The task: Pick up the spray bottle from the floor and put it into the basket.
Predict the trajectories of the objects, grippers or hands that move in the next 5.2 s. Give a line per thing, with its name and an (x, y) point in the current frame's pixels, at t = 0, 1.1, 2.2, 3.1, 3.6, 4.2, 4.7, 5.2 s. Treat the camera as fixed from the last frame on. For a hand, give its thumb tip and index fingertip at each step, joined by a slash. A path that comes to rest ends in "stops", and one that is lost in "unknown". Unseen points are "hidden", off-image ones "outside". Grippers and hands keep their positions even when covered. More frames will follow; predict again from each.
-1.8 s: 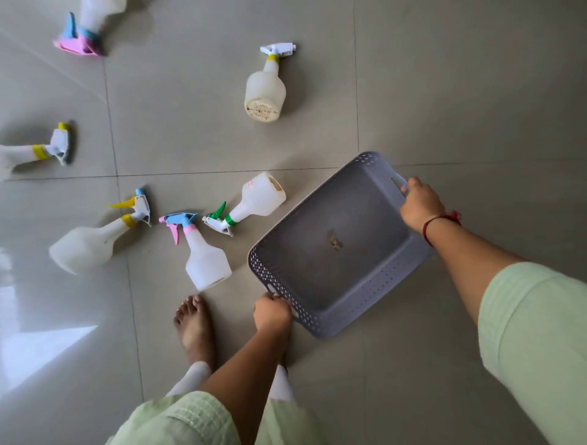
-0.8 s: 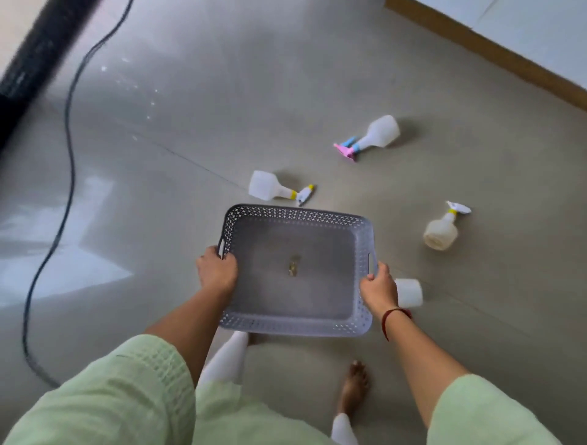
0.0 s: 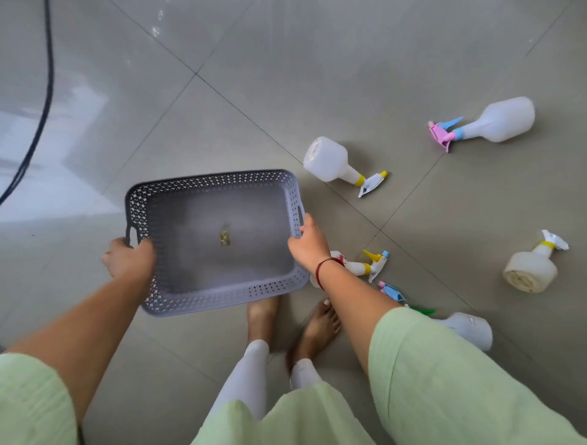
gray perforated plastic basket: (220, 240) (240, 197) (239, 192) stops
spray bottle with yellow trigger and blue nozzle: (350, 268) (350, 268) (347, 267) (340, 251) (243, 242) (233, 256) (228, 256) (219, 249)
spray bottle with blue head and pink trigger: (394, 295) (394, 295) (385, 332) (386, 276) (298, 212) (265, 215) (256, 219) (254, 225)
left hand: (142, 246)/(129, 246) (282, 284)/(280, 272) (350, 289)/(353, 257) (347, 262)/(338, 240) (245, 261)/(244, 243) (241, 266)/(233, 247) (205, 262)/(207, 257) (218, 256)/(197, 246)
right hand: (292, 239)/(301, 217) (285, 166)/(291, 127) (393, 325)/(413, 309) (391, 265)/(420, 240) (290, 207)/(317, 170) (256, 215)/(270, 184) (247, 227)/(256, 214) (237, 223)/(245, 212)

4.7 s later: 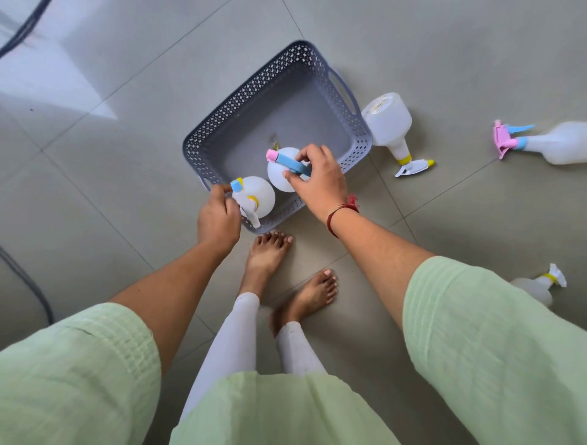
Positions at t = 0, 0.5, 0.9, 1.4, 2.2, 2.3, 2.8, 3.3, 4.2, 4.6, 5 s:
spray bottle with yellow trigger and blue nozzle: (252, 198) (246, 188) (250, 198) (260, 204) stops
spray bottle with green trigger: (451, 333) (451, 333) (451, 333) (451, 333) (451, 333) (451, 333) (451, 333) (451, 333) (478, 283) (491, 125) (350, 109)
spray bottle with white head and yellow nozzle: (393, 131) (393, 131) (393, 131) (393, 131) (393, 131) (393, 131) (393, 131) (393, 131) (427, 145) (389, 67) (251, 21)
left hand: (229, 197)/(230, 192) (245, 195)/(224, 178) (249, 203)/(223, 181) (262, 209)/(238, 189) (277, 214)/(249, 168) (306, 229)/(291, 173) (435, 306)/(442, 276) (415, 225)/(424, 202) (464, 180)/(456, 166) (448, 42)/(417, 54) outside/(276, 10)
right hand: (285, 173)/(299, 162) (279, 165)/(289, 155) (278, 167)/(291, 158) (290, 169)/(299, 160) (351, 206)/(366, 197) (372, 227)/(387, 215) (455, 352)/(467, 343) (409, 321)/(424, 302) (427, 275)/(445, 275) (440, 191)/(458, 161) (360, 156)/(341, 128)

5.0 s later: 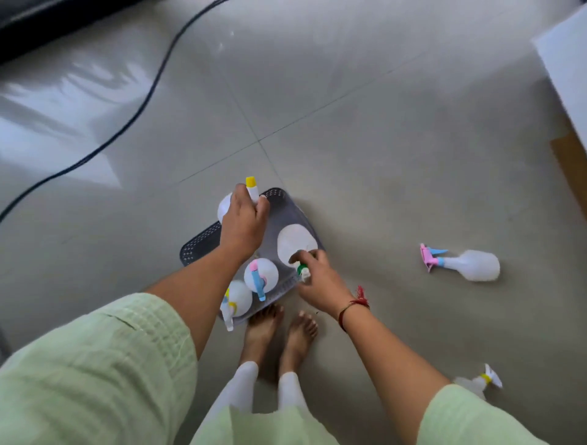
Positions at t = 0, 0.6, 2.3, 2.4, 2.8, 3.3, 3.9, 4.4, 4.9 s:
spray bottle with white head and yellow nozzle: (237, 204) (266, 219) (272, 222) stops
stained spray bottle with white head and yellow collar: (474, 386) (474, 386) (474, 386) (474, 386) (474, 386) (474, 386) (474, 386) (475, 389) (464, 378)
left hand: (259, 197)/(252, 201) (265, 213)/(263, 216) unknown
right hand: (302, 285)/(291, 263) (291, 261)/(291, 241) (290, 259)/(313, 254) (297, 259)/(321, 251) (368, 252)/(399, 230) (486, 355)/(502, 342) (515, 385)/(528, 387) (483, 377)/(503, 388) (475, 367)/(483, 372)

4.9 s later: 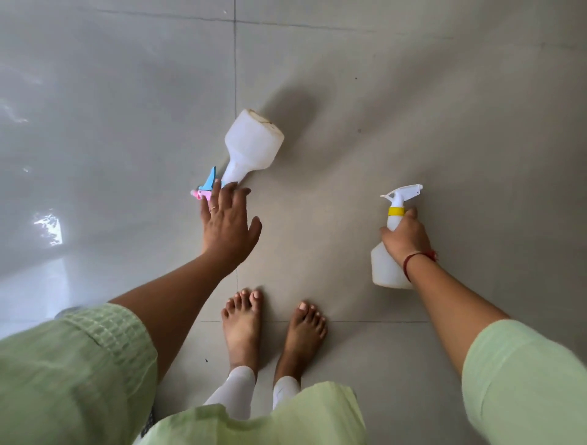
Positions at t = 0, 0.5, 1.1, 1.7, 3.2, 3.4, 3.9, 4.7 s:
spray bottle with pink head and blue trigger: (244, 154) (246, 153) (253, 144) (227, 166) outside outside outside outside
stained spray bottle with white head and yellow collar: (393, 246) (336, 227) (327, 219) (318, 233) outside outside outside outside
left hand: (254, 217)/(244, 190) (217, 188)/(191, 188) (252, 202)/(227, 173) (231, 204)/(216, 203) outside outside outside outside
right hand: (386, 229)/(403, 219) (321, 208)/(333, 195) (308, 203)/(319, 187) (296, 225)/(304, 193) outside outside outside outside

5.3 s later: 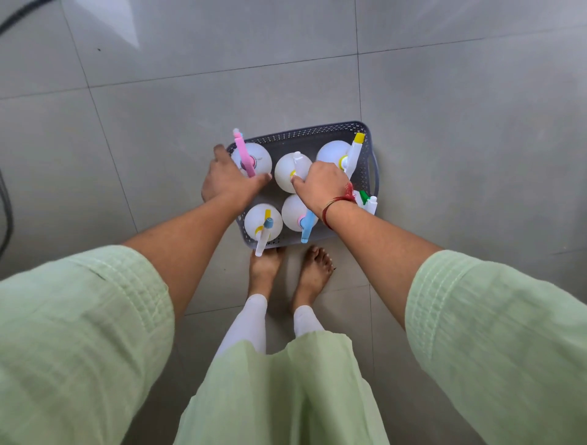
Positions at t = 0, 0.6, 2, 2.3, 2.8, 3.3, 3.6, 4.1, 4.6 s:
spray bottle with green trigger: (360, 200) (360, 200) (360, 200) (360, 200) (348, 207) stops
spray bottle with pink head and blue trigger: (250, 161) (255, 181) (264, 185) (264, 185) (264, 185) (264, 185) (265, 184) (260, 175) (257, 172)
left hand: (267, 173)/(227, 156) (248, 184)/(236, 187) (284, 226)/(246, 247) (288, 205)/(265, 227) (311, 211)/(298, 227) (277, 184)/(260, 205) (269, 183)/(247, 192) (261, 177)/(247, 184) (267, 168)/(245, 189)
right hand: (297, 171)/(313, 175) (301, 164)/(315, 172) (310, 207)/(339, 228) (359, 225)/(379, 241) (364, 214)/(373, 214) (357, 176)/(374, 197) (348, 157)/(359, 157) (353, 164)/(362, 165) (369, 150)/(375, 176)

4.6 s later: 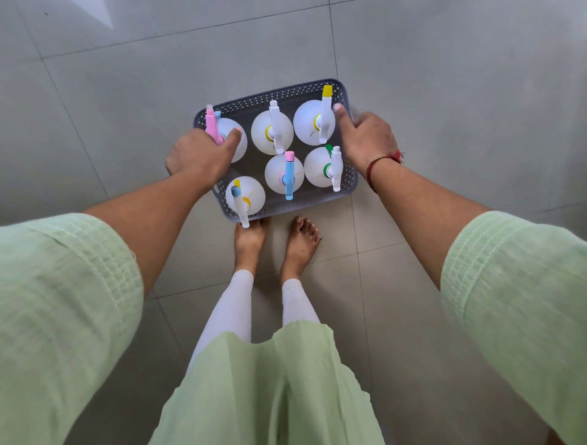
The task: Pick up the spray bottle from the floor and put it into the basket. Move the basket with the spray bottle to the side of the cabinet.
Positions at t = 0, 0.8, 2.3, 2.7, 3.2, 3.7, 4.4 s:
gray perforated plastic basket: (277, 149) (277, 149) (295, 160) (346, 173) outside hidden outside
spray bottle with yellow trigger and blue nozzle: (244, 197) (244, 197) (233, 211) (218, 220) outside hidden outside
spray bottle with blue head and pink trigger: (285, 174) (285, 174) (292, 192) (314, 204) outside outside outside
spray bottle with green trigger: (324, 168) (324, 168) (345, 196) (391, 231) outside outside outside
spray bottle with white head and yellow nozzle: (316, 121) (316, 121) (353, 135) (443, 142) outside outside outside
spray bottle with pink head and blue trigger: (226, 138) (225, 140) (227, 132) (243, 72) hidden hidden outside
stained spray bottle with white head and yellow collar: (272, 131) (272, 131) (293, 133) (353, 110) outside hidden outside
left hand: (233, 130)/(214, 156) (186, 133)/(180, 142) (201, 158)/(197, 147) (167, 111)/(174, 81) unknown
right hand: (339, 104)/(349, 134) (356, 116)/(369, 123) (383, 170)/(380, 167) (456, 212)/(441, 210) outside outside outside

